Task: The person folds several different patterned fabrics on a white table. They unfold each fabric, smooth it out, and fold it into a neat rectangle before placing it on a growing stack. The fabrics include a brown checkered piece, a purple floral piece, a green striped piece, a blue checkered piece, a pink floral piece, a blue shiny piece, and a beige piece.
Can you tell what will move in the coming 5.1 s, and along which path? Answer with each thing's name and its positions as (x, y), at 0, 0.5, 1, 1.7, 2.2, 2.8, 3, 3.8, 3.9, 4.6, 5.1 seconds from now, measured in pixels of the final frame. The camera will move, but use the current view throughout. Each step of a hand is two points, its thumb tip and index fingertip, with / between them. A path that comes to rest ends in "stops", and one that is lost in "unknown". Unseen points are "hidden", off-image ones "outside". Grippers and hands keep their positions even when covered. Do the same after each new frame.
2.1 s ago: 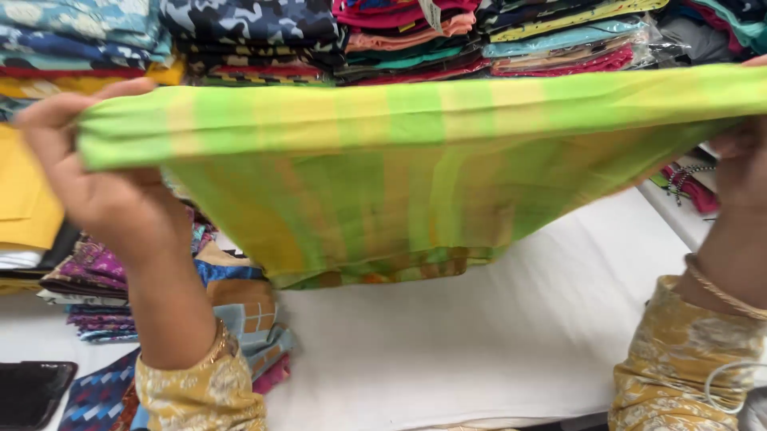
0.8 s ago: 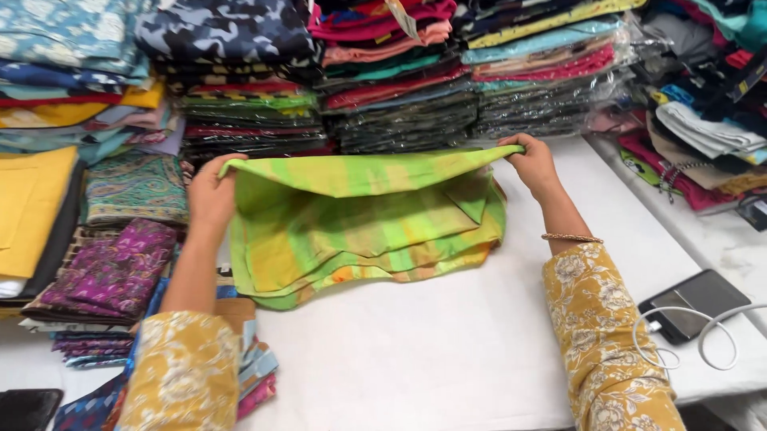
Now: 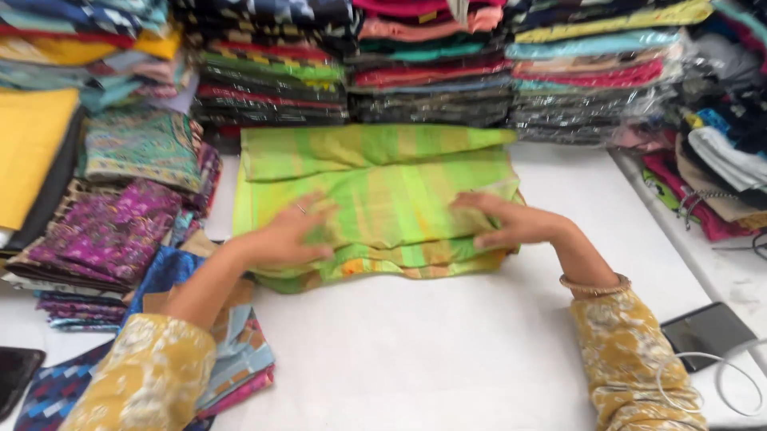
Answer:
green and yellow striped fabric: (378, 201) (378, 201) (385, 198) (404, 221) (404, 229) (394, 220) (399, 212) (408, 238) (404, 237) (404, 243) (422, 141)
left hand: (326, 252)/(333, 203) (320, 256)/(339, 235) (297, 244)/(311, 234) (280, 294)/(294, 266) (273, 286)/(290, 274) (327, 232)/(326, 206) (316, 200)/(308, 177) (271, 254)/(283, 253) (284, 261)/(298, 253) (285, 226)/(287, 208) (255, 116)/(268, 104)
right hand: (475, 243)/(455, 199) (386, 281)/(381, 233) (548, 215)/(532, 212) (549, 285)/(530, 260) (526, 309)/(505, 267) (505, 194)/(488, 184) (508, 185)/(497, 172) (553, 224)/(529, 208) (541, 221)/(519, 206) (514, 212)/(512, 197) (579, 131)/(584, 116)

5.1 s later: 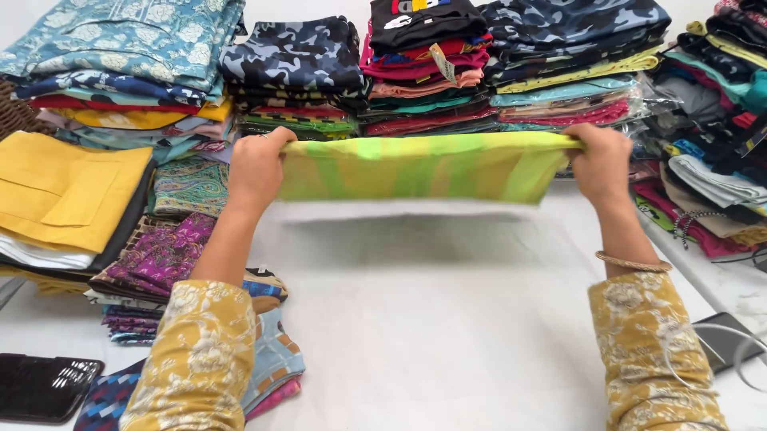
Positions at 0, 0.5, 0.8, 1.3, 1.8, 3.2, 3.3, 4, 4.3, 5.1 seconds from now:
green and yellow striped fabric: (422, 168) (422, 245) (418, 252) (412, 241) (410, 240) (359, 242) (354, 244) (367, 242) (371, 242) (353, 246)
left hand: (281, 153)/(292, 143) (290, 272)/(305, 265) (288, 260)/(293, 253) (292, 240)/(293, 225) (372, 246)/(366, 220) (302, 207)/(303, 207) (302, 206)/(302, 207) (361, 250)/(360, 225) (363, 250)/(365, 227) (340, 223)/(340, 213)
right hand: (560, 153)/(562, 140) (565, 260)/(552, 249) (557, 246)/(545, 234) (530, 218)/(534, 207) (456, 233)/(457, 208) (345, 220)/(343, 204) (332, 220)/(331, 205) (424, 225)/(440, 222) (420, 227)/(431, 213) (355, 224)/(356, 202)

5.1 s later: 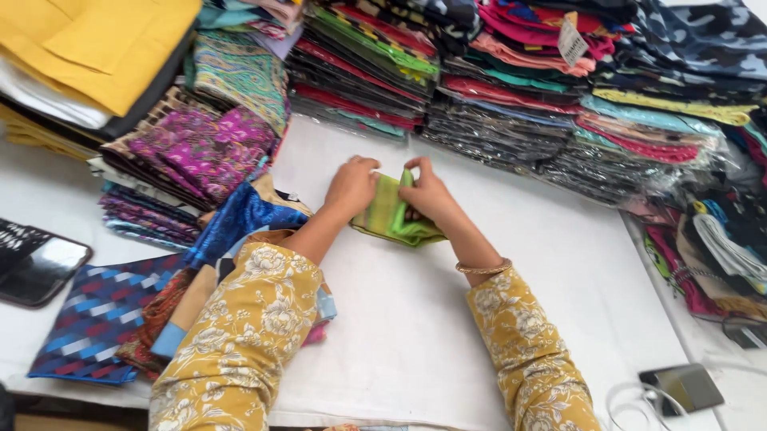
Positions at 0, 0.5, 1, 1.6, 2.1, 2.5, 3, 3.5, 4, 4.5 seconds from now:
green and yellow striped fabric: (393, 212) (390, 209) (403, 212) (429, 221) (662, 222) (651, 216) (659, 227) stops
light blue and brown checkered scarf: (325, 303) (325, 303) (325, 303) (325, 303) (325, 303) (325, 303) (325, 303) (325, 303) (259, 284) (503, 208)
left hand: (383, 182)/(384, 171) (364, 165)/(366, 163) (380, 191)/(380, 170) (395, 200)/(410, 159) (385, 197)/(396, 164) (381, 198)/(394, 171) (380, 196)/(391, 178) (369, 196)/(381, 180) (215, 256)/(237, 236) (489, 176)/(491, 167)
right hand: (403, 190)/(409, 166) (390, 177)/(389, 158) (405, 197)/(404, 175) (425, 206)/(421, 186) (621, 229)/(634, 228) (617, 228)/(634, 228) (642, 223)/(683, 232) (400, 252)/(389, 223) (404, 253)/(390, 227) (483, 213)/(486, 176)

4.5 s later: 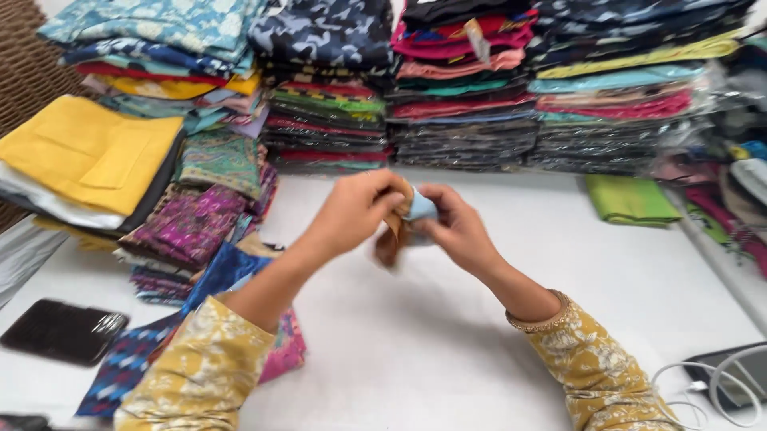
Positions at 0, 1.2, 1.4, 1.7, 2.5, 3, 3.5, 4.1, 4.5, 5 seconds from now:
light blue and brown checkered scarf: (403, 218) (399, 238) (404, 243) (405, 258) (410, 288) (432, 245) (441, 238) (436, 238) (429, 267) (422, 274)
left hand: (392, 194)/(395, 185) (380, 179)/(389, 175) (432, 222)/(450, 213) (417, 218)/(433, 205) (308, 175)/(311, 166) (371, 177)/(376, 162) (421, 326)/(424, 300) (391, 297)/(393, 285) (297, 320)/(319, 311) (331, 224)/(336, 218)
right hand: (417, 224)/(415, 191) (544, 161)/(538, 151) (450, 227)/(438, 171) (487, 231)/(480, 219) (535, 192)/(526, 194) (502, 177)/(495, 151) (448, 314)/(438, 292) (491, 291)/(477, 275) (598, 384)/(580, 384) (559, 241)/(553, 238)

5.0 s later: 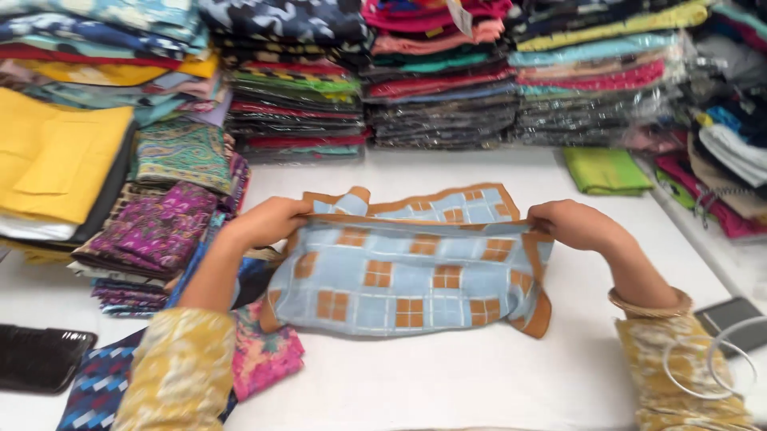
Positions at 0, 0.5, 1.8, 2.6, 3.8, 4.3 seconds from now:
light blue and brown checkered scarf: (405, 269) (405, 272) (425, 269) (423, 274) (415, 281) (410, 270)
left hand: (306, 224)/(311, 217) (352, 221)/(360, 219) (353, 218)/(362, 188) (368, 228)/(370, 198) (366, 216)/(369, 208) (351, 202)/(360, 186)
right hand: (539, 228)/(532, 226) (367, 234)/(358, 202) (365, 224)/(369, 221) (370, 219)/(370, 217) (369, 218)/(373, 217) (364, 229)/(367, 221)

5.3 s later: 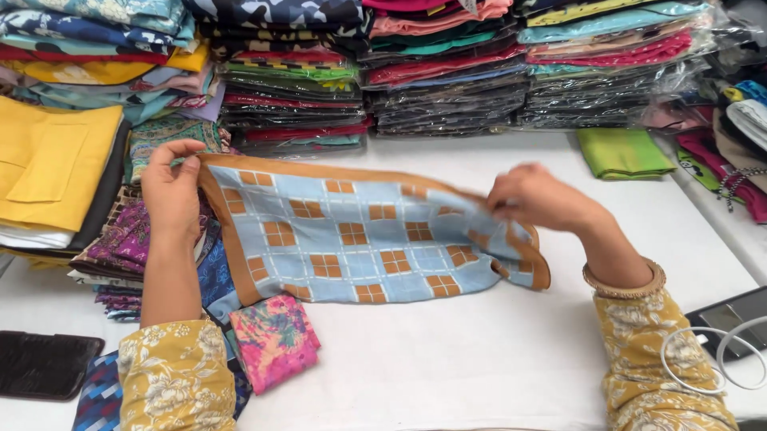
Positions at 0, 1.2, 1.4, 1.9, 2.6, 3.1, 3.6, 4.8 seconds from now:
light blue and brown checkered scarf: (366, 237) (345, 244) (345, 244) (360, 244) (369, 217) (435, 126) (441, 139) (432, 223)
left hand: (199, 158)/(198, 146) (166, 168)/(167, 159) (165, 167)/(165, 158) (195, 164)/(198, 140) (189, 157)/(195, 143) (259, 66)/(266, 57) (286, 172)/(293, 164) (305, 189)/(307, 189)
right hand: (501, 219)/(492, 210) (477, 232)/(466, 226) (466, 251)/(455, 240) (485, 187)/(483, 182) (524, 139)/(525, 134) (625, 50)/(629, 43) (639, 159)/(639, 157) (557, 197)/(555, 191)

